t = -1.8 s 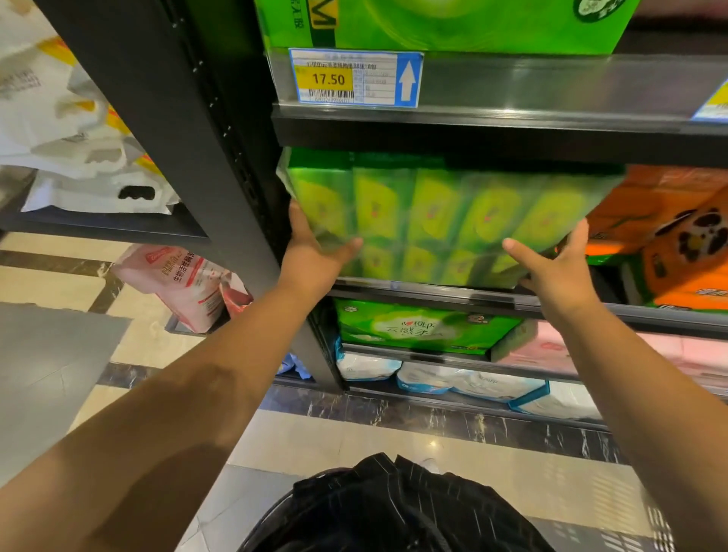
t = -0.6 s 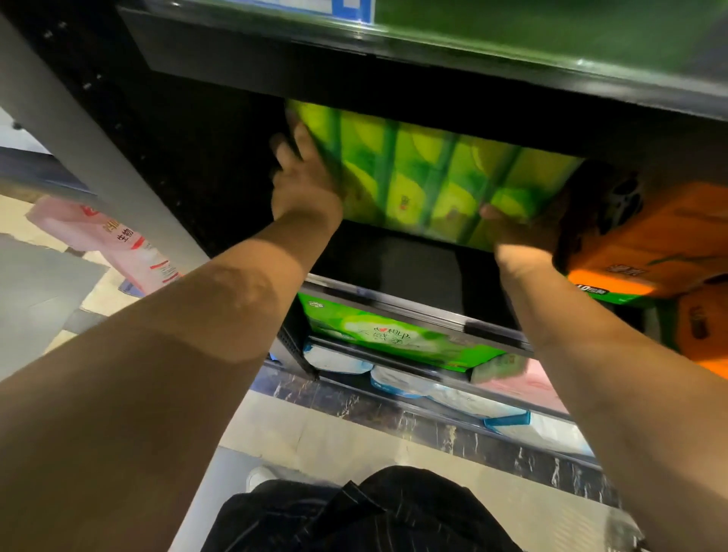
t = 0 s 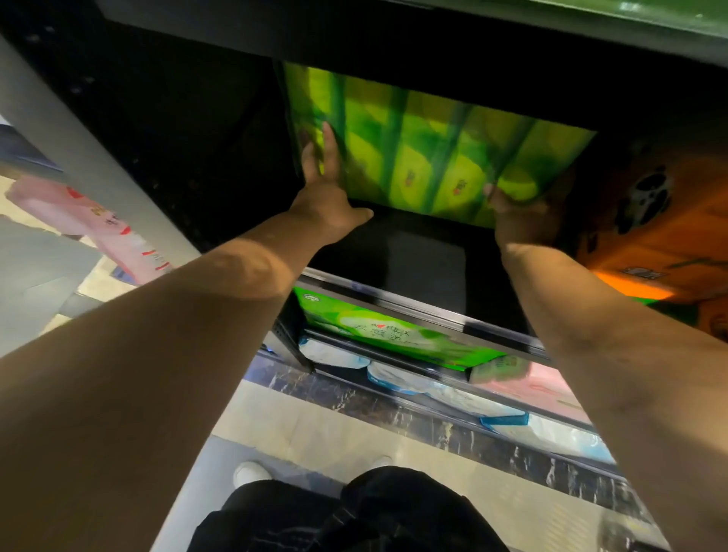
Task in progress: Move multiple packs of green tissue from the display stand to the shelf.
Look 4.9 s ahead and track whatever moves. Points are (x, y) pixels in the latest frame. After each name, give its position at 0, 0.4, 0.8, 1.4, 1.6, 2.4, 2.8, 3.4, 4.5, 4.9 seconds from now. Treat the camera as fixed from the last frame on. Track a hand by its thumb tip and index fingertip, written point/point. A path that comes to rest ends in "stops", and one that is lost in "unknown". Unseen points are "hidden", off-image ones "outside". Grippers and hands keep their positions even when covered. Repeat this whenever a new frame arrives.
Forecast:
green tissue multipack: (423, 148) (420, 156) (412, 154) (237, 135) (237, 135) hidden hidden hidden hidden hidden
left hand: (367, 210)/(320, 122) (353, 218)/(336, 134) (331, 219)/(320, 148) outside outside unknown
right hand: (484, 181)/(552, 172) (458, 222)/(517, 192) (416, 246)/(455, 177) (95, 408)/(114, 335) outside outside outside outside outside outside

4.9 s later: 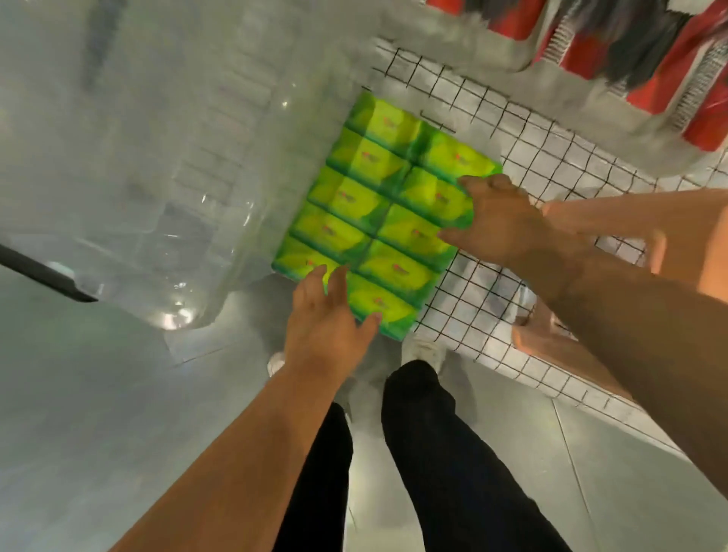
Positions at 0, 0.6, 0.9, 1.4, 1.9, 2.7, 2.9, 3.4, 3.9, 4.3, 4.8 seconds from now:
green tissue multipack: (384, 214) (382, 249) (392, 254) (400, 309) (411, 521) hidden hidden hidden hidden hidden hidden
left hand: (377, 304)/(336, 255) (378, 296)/(317, 284) (343, 272)/(294, 268) (320, 304)/(292, 290) (232, 546)/(211, 432) unknown
right hand: (438, 229)/(463, 174) (437, 259)/(484, 208) (422, 214)/(448, 152) (453, 253)/(482, 199) outside/(608, 391) unknown

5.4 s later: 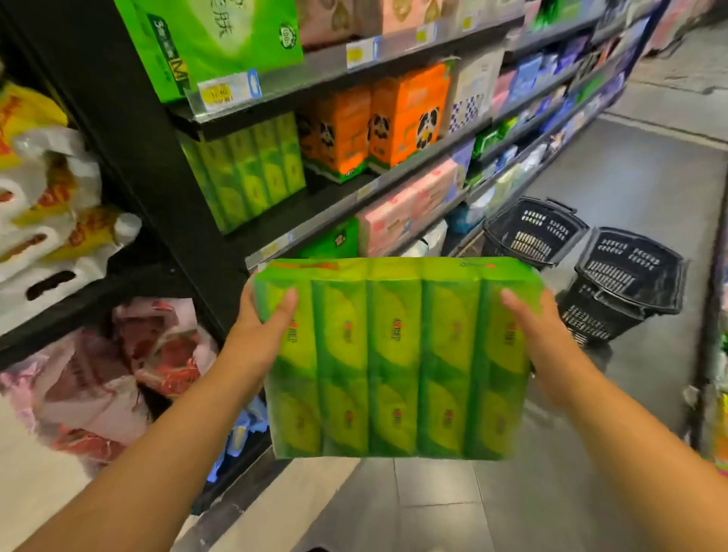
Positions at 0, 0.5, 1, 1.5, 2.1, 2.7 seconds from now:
green tissue multipack: (397, 355) (378, 206) (351, 129) (329, 130) (307, 147) (292, 168)
left hand: (292, 288)/(267, 267) (304, 193)/(275, 167) (307, 179)/(264, 140) (309, 170)/(260, 146) (276, 185)/(238, 156) (256, 193)/(191, 167)
right hand: (504, 287)/(514, 267) (442, 147)/(445, 148) (413, 119)/(412, 83) (381, 122)/(374, 95) (355, 132)/(349, 110) (319, 161)/(337, 127)

